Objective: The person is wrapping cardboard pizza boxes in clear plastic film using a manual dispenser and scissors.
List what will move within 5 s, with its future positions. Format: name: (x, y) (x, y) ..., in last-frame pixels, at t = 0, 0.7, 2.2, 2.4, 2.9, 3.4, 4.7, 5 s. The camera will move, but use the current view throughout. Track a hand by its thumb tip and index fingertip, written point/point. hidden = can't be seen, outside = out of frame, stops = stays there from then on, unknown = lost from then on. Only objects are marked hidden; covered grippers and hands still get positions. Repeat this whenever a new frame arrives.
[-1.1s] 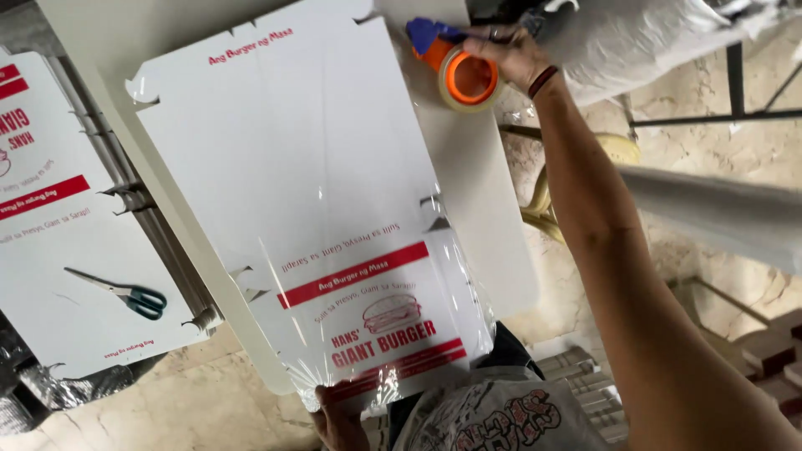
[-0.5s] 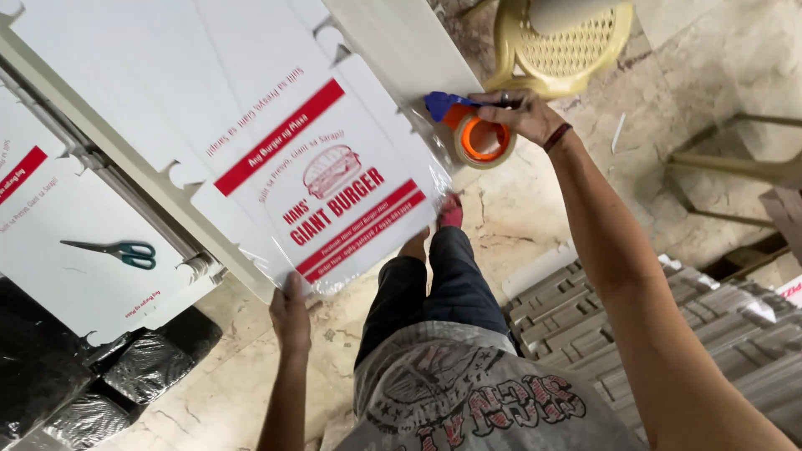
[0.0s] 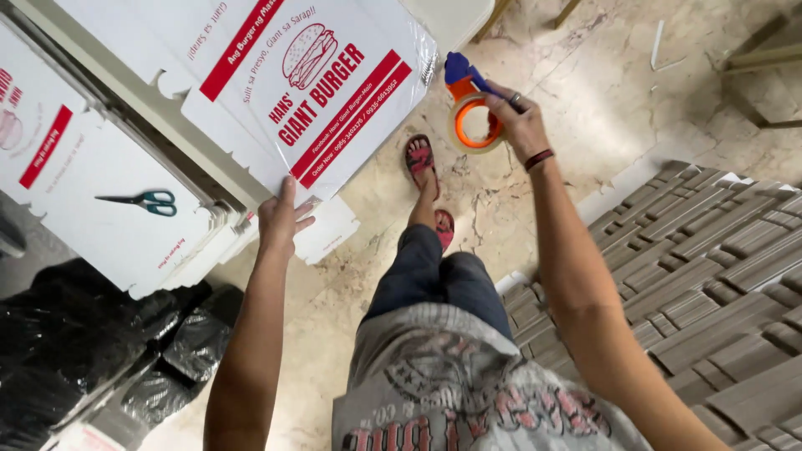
orange and blue tape dispenser: (474, 106) (383, 278) (470, 295) (507, 250) (284, 101) (255, 57) outside outside
film-wrapped stack of flat burger boxes: (257, 63) (309, 115) (251, 10) stops
left hand: (289, 176)/(293, 191) (288, 180)/(301, 192) (268, 214)/(276, 216) (255, 178)/(243, 174) (232, 153)/(196, 155) (218, 74)/(251, 84) (178, 89)/(163, 88) (144, 81)/(163, 96)
right hand: (487, 101)/(485, 90) (396, 282)/(401, 267) (477, 292)/(487, 276) (515, 252)/(532, 226) (315, 129)/(287, 88) (292, 63)/(251, 46) outside outside

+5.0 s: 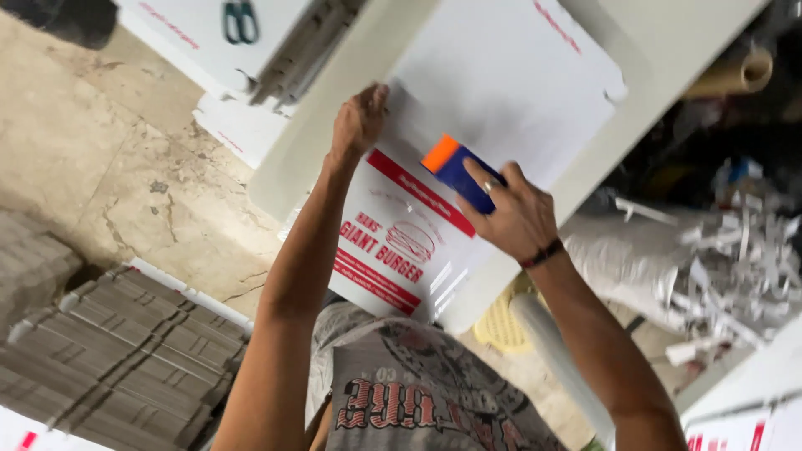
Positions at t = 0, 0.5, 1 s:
orange and blue tape dispenser: (460, 173) (570, 268) (562, 260)
left hand: (373, 86)/(362, 95) (391, 97)/(362, 67) (533, 221)/(533, 179)
right hand: (461, 200)/(469, 163) (562, 282)/(577, 268) (557, 280)/(571, 255)

